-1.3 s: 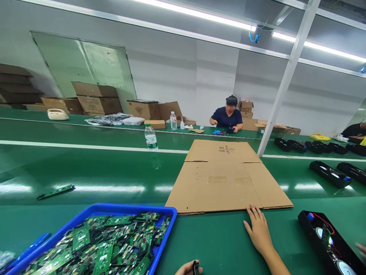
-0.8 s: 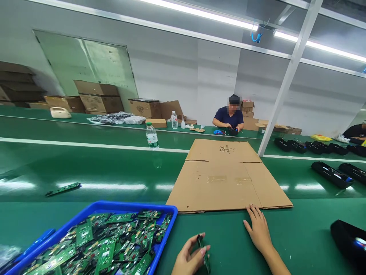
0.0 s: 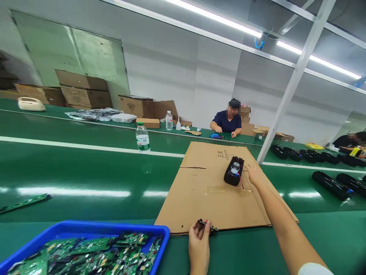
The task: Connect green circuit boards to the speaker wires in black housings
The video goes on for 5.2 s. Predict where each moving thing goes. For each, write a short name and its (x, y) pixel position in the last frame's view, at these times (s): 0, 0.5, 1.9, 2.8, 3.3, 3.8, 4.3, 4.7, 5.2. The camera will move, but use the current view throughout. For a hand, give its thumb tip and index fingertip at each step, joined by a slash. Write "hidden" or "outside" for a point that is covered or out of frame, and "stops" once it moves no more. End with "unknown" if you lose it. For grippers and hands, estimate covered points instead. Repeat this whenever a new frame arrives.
green circuit board: (207, 227) (199, 221) outside outside outside outside outside stops
black speaker housing: (234, 170) (237, 190) outside stops
left hand: (207, 221)/(200, 222) (200, 217)/(194, 218) outside outside outside outside outside outside outside
right hand: (244, 173)/(244, 168) (241, 191)/(241, 192) outside outside outside outside outside outside outside

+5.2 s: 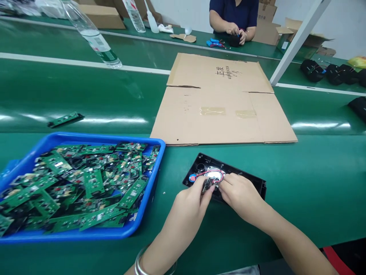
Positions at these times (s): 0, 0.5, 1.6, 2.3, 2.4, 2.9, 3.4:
green circuit board: (208, 184) (207, 186) (211, 192) (198, 191) (196, 190) (213, 185) (212, 186)
left hand: (210, 186)/(213, 188) (211, 185)/(215, 186) (216, 192)/(222, 194) (205, 190)/(206, 190) (203, 188)/(204, 187) (217, 184)/(216, 182) (218, 185)/(219, 186)
right hand: (221, 187)/(219, 191) (221, 187)/(220, 191) (216, 192)/(217, 189) (239, 179)/(234, 183) (243, 179)/(236, 183) (230, 185)/(225, 189) (229, 186)/(226, 193)

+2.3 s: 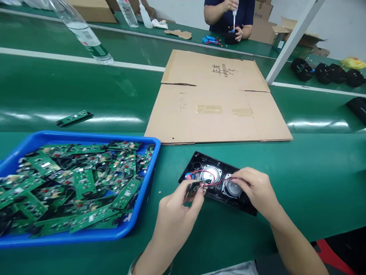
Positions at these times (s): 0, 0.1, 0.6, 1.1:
green circuit board: (194, 189) (192, 188) (209, 183) (208, 184)
left hand: (201, 188)/(202, 188) (199, 186)/(200, 185) (213, 182)/(213, 180) (215, 183)/(216, 184)
right hand: (235, 177)/(230, 181) (239, 177)/(233, 181) (227, 183)/(221, 187) (225, 183)/(223, 191)

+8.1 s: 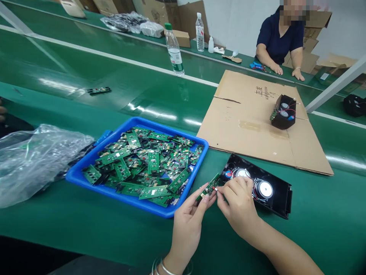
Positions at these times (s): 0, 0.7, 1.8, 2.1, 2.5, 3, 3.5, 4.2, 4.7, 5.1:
green circuit board: (209, 189) (211, 193) (225, 196) (244, 187) (248, 183) (247, 185) (249, 186) (250, 176) (250, 188) (244, 184)
left hand: (208, 194)/(208, 183) (211, 198)/(212, 188) (236, 202)/(226, 189) (251, 191)/(246, 184) (254, 189)/(254, 184) (253, 188)/(254, 191) (254, 186)/(259, 185) (256, 180)/(256, 181) (248, 190)/(254, 185) (248, 185)/(249, 182)
right hand: (219, 189)/(217, 195) (223, 187)/(218, 192) (244, 178)/(245, 179) (265, 185)/(260, 190) (259, 189)/(255, 196) (259, 188)/(254, 196) (256, 183)/(250, 181) (257, 194)/(255, 191) (257, 185)/(257, 186) (259, 173)/(258, 173)

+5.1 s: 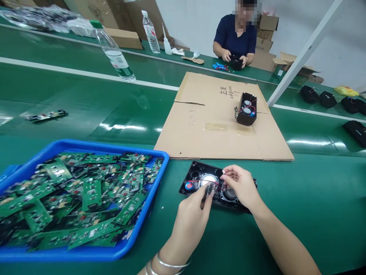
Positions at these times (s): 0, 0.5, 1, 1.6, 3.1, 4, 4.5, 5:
black speaker housing: (217, 186) (217, 186) (217, 186) (215, 186) (344, 202) (343, 214) (343, 214) hidden
black speaker housing: (246, 109) (246, 109) (246, 109) (246, 109) (240, 148) (210, 215) (209, 215) (214, 214)
green circuit board: (236, 112) (236, 112) (236, 112) (236, 112) (228, 129) (204, 185) (189, 204) outside
left hand: (211, 192)/(214, 187) (213, 189)/(215, 187) (215, 190)/(217, 188) (212, 189)/(212, 188) (218, 149)/(221, 153) (221, 186)/(208, 184) (186, 207)/(201, 195) (182, 274)/(196, 270)
right hand: (223, 175)/(222, 176) (220, 186)/(217, 189) (220, 188)/(214, 182) (228, 208)/(228, 166) (318, 203)/(340, 189) (232, 241)/(227, 197) (231, 241)/(228, 200) outside/(212, 270)

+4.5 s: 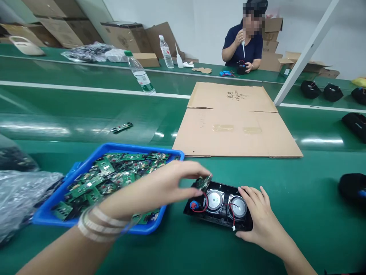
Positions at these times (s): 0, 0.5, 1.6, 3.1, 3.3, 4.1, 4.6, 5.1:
green circuit board: (202, 183) (201, 239) (207, 220) (210, 209) (210, 211) (209, 210) stops
left hand: (200, 188)/(211, 180) (198, 242)/(209, 239) (216, 232)/(214, 222) (222, 219)/(225, 210) (221, 219)/(226, 211) (221, 219)/(226, 210) (218, 217)/(221, 206) (217, 213)/(219, 204)
right hand: (240, 228)/(236, 190) (220, 269)/(221, 238) (235, 222)/(228, 224) (230, 213)/(231, 223) (228, 213)/(230, 222) (235, 215)/(233, 211) (225, 202)/(228, 202) (225, 208)/(224, 213)

